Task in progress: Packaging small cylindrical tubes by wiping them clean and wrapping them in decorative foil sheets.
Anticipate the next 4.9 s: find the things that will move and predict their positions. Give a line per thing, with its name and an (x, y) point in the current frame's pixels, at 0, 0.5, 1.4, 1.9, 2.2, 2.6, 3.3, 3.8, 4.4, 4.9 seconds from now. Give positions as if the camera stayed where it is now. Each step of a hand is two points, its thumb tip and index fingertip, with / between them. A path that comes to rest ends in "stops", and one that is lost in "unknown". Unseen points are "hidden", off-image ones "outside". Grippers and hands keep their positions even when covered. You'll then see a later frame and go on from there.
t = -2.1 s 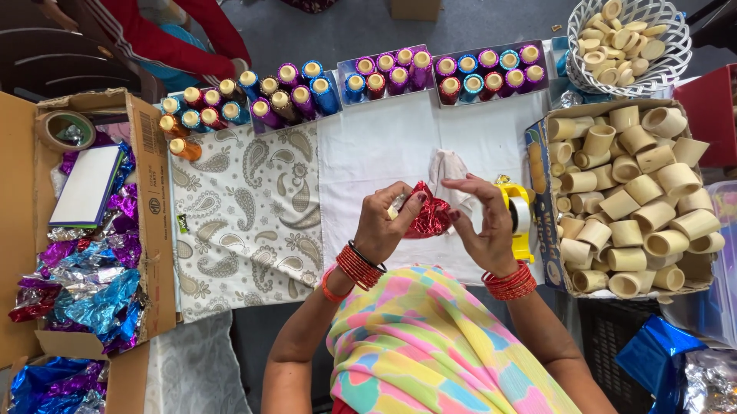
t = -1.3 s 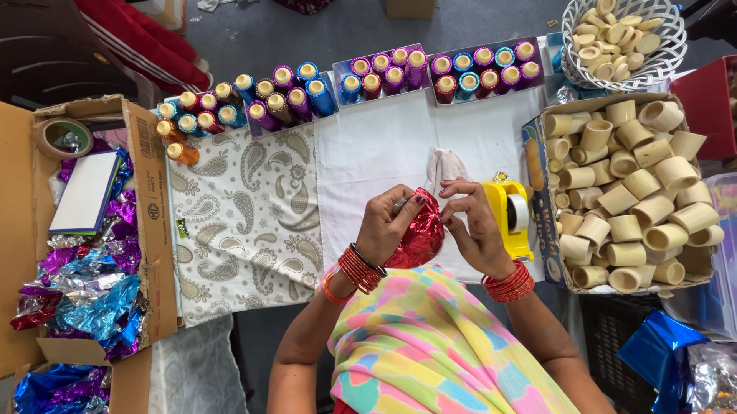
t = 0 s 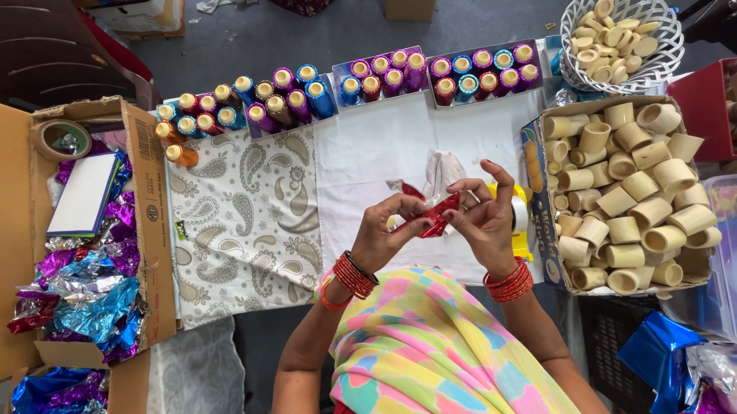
red and silver foil sheet: (433, 214) (439, 235) (422, 242) (418, 251) (420, 251) (415, 254) (421, 243) (414, 224) stops
left hand: (428, 224)/(423, 210) (432, 228)/(436, 218) (425, 230)/(431, 221) (428, 224)/(431, 224) (427, 224)/(430, 227) (425, 222)/(426, 227) (423, 222)/(418, 222) (436, 226)/(421, 223) (440, 228)/(426, 223) (441, 225)/(432, 217)
right hand: (447, 216)/(482, 164) (444, 222)/(447, 186) (451, 225)/(448, 204) (447, 234)/(448, 207) (447, 232)/(465, 211) (446, 231)/(471, 217) (453, 225)/(475, 209) (439, 228)/(470, 199) (439, 226)/(471, 201) (446, 216)/(473, 197)

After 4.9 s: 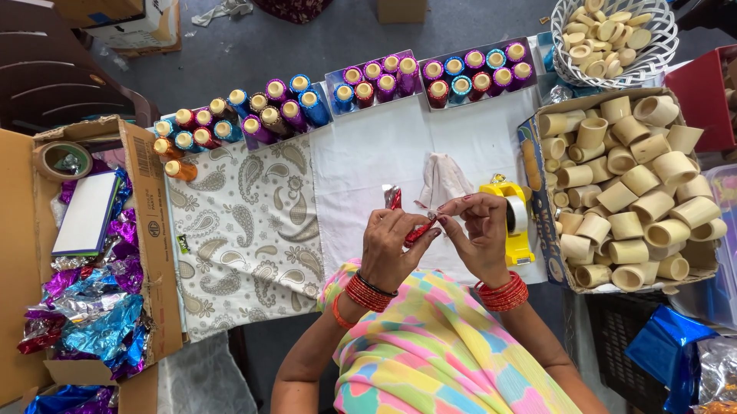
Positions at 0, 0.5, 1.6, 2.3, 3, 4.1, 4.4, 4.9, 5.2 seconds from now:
left hand: (436, 231)/(426, 223) (433, 227)/(432, 218) (396, 213)/(406, 213) (398, 215)/(408, 215) (399, 213)/(407, 218) (401, 208)/(410, 214) stops
right hand: (442, 221)/(467, 201) (449, 215)/(475, 197) (491, 190)/(497, 173) (486, 195)/(491, 190) (487, 204)/(483, 204) (487, 218)/(493, 211) (494, 214)/(493, 210) (522, 194)/(503, 215) (480, 199)/(469, 185)

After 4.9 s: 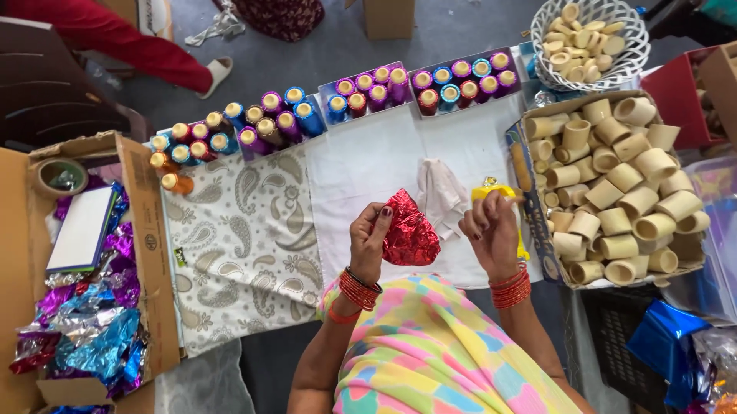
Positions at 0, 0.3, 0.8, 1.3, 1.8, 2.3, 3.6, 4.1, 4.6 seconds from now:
red and silver foil sheet: (409, 231) (408, 231) (415, 214) (424, 216) (425, 218) (416, 231) (419, 218) (417, 214) (413, 210)
left hand: (386, 209)/(396, 216) (388, 214)/(398, 217) (399, 222)/(400, 217) (418, 223)/(412, 217) (417, 216)/(409, 217) (402, 212)/(400, 214) (415, 223)/(404, 199) (411, 222)/(407, 210) (403, 219)/(398, 218)
right hand: (509, 195)/(492, 216) (469, 201)/(458, 188) (426, 234)/(427, 223) (423, 232)/(427, 221) (426, 224)/(431, 212) (425, 226)/(428, 217) (423, 217)/(428, 210) (416, 211)/(425, 201) (406, 209)/(414, 201)

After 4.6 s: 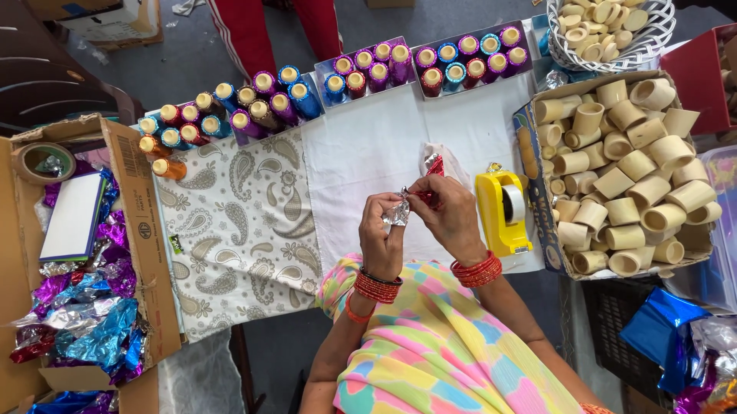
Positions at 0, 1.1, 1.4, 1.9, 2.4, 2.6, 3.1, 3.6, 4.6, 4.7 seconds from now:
red and silver foil sheet: (415, 199) (398, 208) (393, 207) (395, 205) (396, 209) (397, 209) (386, 210) (393, 222) stops
left hand: (404, 209)/(399, 208) (392, 202)/(379, 186) (389, 201)/(371, 181) (389, 202)/(367, 185) (385, 195)/(377, 201) (382, 194)/(374, 202) (363, 189)/(358, 195) (372, 194)/(362, 195) (352, 182)/(350, 188) (356, 182)/(354, 187)
right hand: (408, 198)/(416, 189) (407, 206)/(413, 194) (409, 206)/(409, 190) (408, 202)/(410, 189) (400, 211)/(403, 201) (399, 212)/(402, 206) (398, 218)/(401, 207) (407, 212)/(402, 188) (461, 170)/(458, 155) (454, 175)/(451, 153)

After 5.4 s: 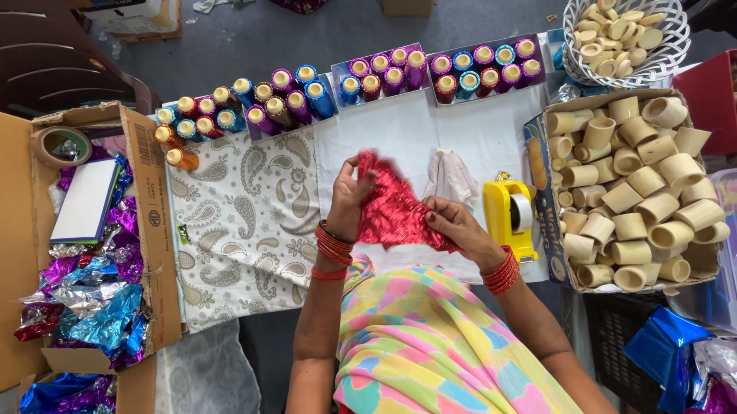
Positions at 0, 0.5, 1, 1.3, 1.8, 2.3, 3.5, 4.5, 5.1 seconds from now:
red and silver foil sheet: (395, 212) (409, 188) (409, 198) (403, 196) (390, 193) (390, 194) (384, 181) (382, 178) (404, 203)
left hand: (362, 170)/(370, 160) (404, 197)/(405, 187) (392, 192)/(390, 189) (394, 193)/(391, 187) (399, 194)/(397, 190) (399, 194)/(399, 190) (394, 194)/(390, 185) (362, 191)/(371, 175) (395, 206)/(387, 195)
right hand: (429, 215)/(426, 218) (442, 187)/(429, 187) (450, 181)/(451, 183) (453, 193)/(457, 193) (417, 215)/(421, 211) (427, 209)/(424, 208) (444, 198)/(443, 196) (495, 177)/(491, 183) (492, 180)/(485, 168)

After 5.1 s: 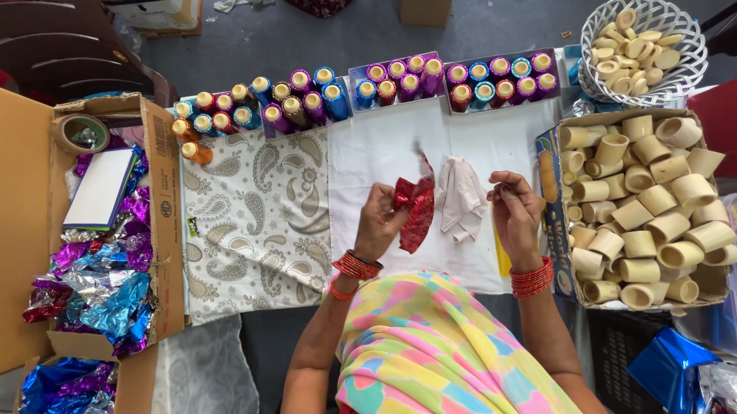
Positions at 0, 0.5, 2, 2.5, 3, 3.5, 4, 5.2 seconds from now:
red and silver foil sheet: (416, 207) (428, 200) (404, 201) (399, 195) (394, 201) (408, 185) (382, 179) (361, 199)
left hand: (407, 209)/(400, 198) (431, 224)/(431, 223) (405, 214)/(396, 196) (390, 208)/(383, 183) (391, 214)/(381, 186) (367, 213)/(355, 182) (381, 227)/(340, 188) (374, 225)/(363, 201)
right hand: (505, 189)/(499, 176) (505, 258)/(501, 251) (562, 333)/(567, 323) (564, 354)/(585, 342) (522, 303)/(518, 305) (434, 180)/(431, 178) (414, 179)/(409, 177) (405, 223)/(408, 202)

